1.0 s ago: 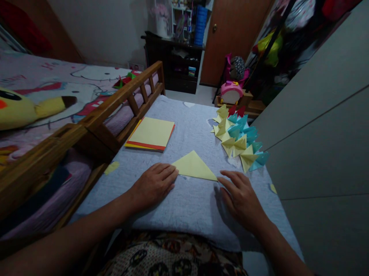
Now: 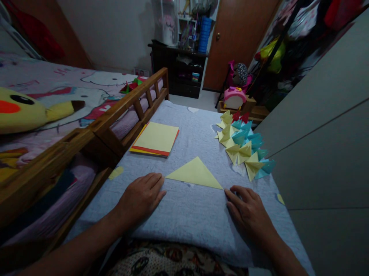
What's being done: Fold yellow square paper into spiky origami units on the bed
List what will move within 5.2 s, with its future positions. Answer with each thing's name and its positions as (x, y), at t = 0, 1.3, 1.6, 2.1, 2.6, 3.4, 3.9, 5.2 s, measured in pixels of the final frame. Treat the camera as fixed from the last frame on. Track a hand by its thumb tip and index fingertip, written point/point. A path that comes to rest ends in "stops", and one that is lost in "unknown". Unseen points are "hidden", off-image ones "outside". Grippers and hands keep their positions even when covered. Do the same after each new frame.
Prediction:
left hand: (162, 189)/(165, 182) (179, 183)/(189, 170) (174, 186)/(185, 176) (182, 181)/(184, 185) (184, 170)/(184, 158) (185, 172)/(186, 167) (187, 178)/(192, 173) (187, 176)/(190, 170)
right hand: (231, 201)/(224, 193) (208, 185)/(201, 181) (210, 189)/(203, 190) (215, 188)/(211, 189) (215, 178)/(216, 168) (214, 176)/(210, 173) stops

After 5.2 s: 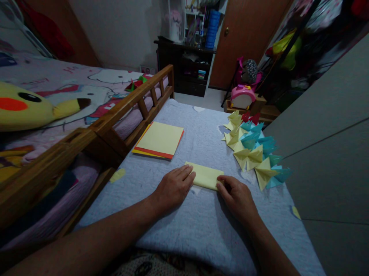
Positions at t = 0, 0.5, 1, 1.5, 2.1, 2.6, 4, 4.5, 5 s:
left hand: (191, 181)/(195, 175) (192, 183)/(196, 175) (192, 183)/(195, 176) (191, 182)/(195, 175) (194, 200)/(199, 179) (195, 205)/(198, 179) (184, 201)/(190, 184) (181, 199)/(184, 186) (177, 197)/(181, 187)
right hand: (220, 184)/(217, 179) (220, 183)/(216, 180) (219, 185)/(214, 181) (219, 185)/(214, 182) (217, 186)/(212, 184) (205, 197)/(199, 178) (190, 204)/(189, 183) (212, 208)/(211, 189) (231, 205)/(227, 196)

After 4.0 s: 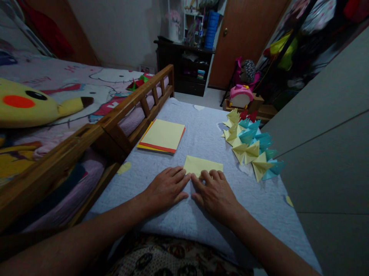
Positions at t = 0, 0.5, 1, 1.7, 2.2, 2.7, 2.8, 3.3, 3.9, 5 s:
yellow square origami paper: (204, 166) (203, 168) (203, 169) (198, 167) (198, 169) (200, 174) (200, 174) (202, 175) (204, 174) (204, 172)
left hand: (186, 192)/(192, 177) (183, 190)/(186, 178) (180, 188)/(183, 179) (190, 181)/(188, 152) (189, 181)/(184, 148) (182, 169)/(187, 171) (182, 171)/(187, 176) (188, 184)/(192, 186) (189, 179)/(191, 172) (185, 175)/(193, 174)
right hand: (192, 194)/(191, 176) (213, 198)/(211, 181) (230, 195)/(226, 187) (206, 177)/(207, 158) (212, 171)/(207, 168) (220, 172)/(215, 176) (218, 172)/(212, 175) (218, 188)/(204, 183) (221, 179)/(218, 184) (220, 175)/(221, 172)

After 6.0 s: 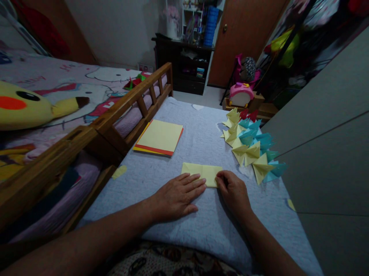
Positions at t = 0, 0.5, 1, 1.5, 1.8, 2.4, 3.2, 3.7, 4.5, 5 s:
left hand: (199, 211)/(206, 189) (198, 210)/(204, 186) (197, 207)/(204, 184) (197, 207)/(204, 184) (197, 207)/(204, 184) (196, 206)/(203, 185) (197, 206)/(204, 183) (186, 202)/(193, 186) (179, 199)/(185, 185) (177, 197)/(181, 185)
right hand: (219, 178)/(217, 178) (218, 181)/(214, 178) (218, 180)/(215, 178) (217, 182)/(215, 177) (217, 181)/(214, 177) (219, 181)/(214, 176) (210, 189)/(204, 183) (208, 196)/(195, 185) (206, 198)/(196, 186) (236, 202)/(220, 189)

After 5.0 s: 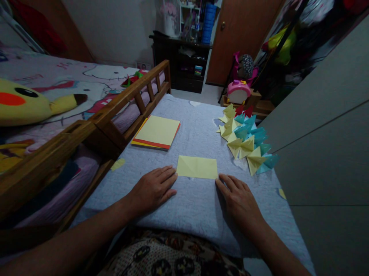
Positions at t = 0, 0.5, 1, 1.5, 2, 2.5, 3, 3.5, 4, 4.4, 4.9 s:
yellow square origami paper: (197, 167) (197, 167) (195, 166) (196, 163) (201, 158) (200, 156) (197, 159) (197, 160) (198, 164) (198, 160) (198, 160)
left hand: (174, 188)/(178, 177) (175, 182)/(178, 168) (179, 177)/(181, 151) (182, 170)/(183, 146) (184, 163)/(189, 165) (187, 163)/(191, 165) (183, 164)/(188, 165) (187, 167)/(187, 170) (187, 172)/(190, 171) (185, 170)/(190, 167) (183, 163)/(187, 167)
right hand: (230, 193)/(216, 181) (222, 178)/(216, 166) (208, 176)/(207, 157) (217, 165)/(212, 166) (219, 166)/(212, 164) (210, 169)/(203, 164) (206, 174)/(200, 172) (208, 177)/(203, 173) (204, 180)/(202, 179) (208, 177)/(201, 177) (206, 180)/(199, 173)

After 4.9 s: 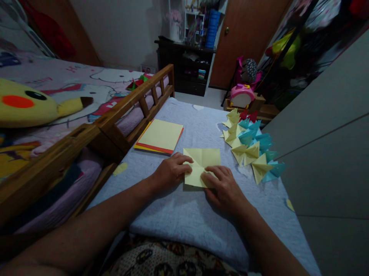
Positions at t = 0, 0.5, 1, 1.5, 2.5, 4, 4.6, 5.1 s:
yellow square origami paper: (201, 166) (209, 151) (203, 160) (204, 164) (205, 162) (203, 162) stops
left hand: (186, 169)/(189, 174) (188, 165)/(194, 166) (189, 159)/(189, 154) (186, 163)/(194, 161) (187, 173)/(186, 174) (195, 203)/(198, 182) (199, 213)/(203, 182) (198, 214)/(200, 181)
right hand: (209, 187)/(202, 180) (214, 181)/(208, 183) (214, 187)/(206, 167) (212, 185)/(206, 183) (215, 176)/(218, 185) (213, 171)/(215, 167) stops

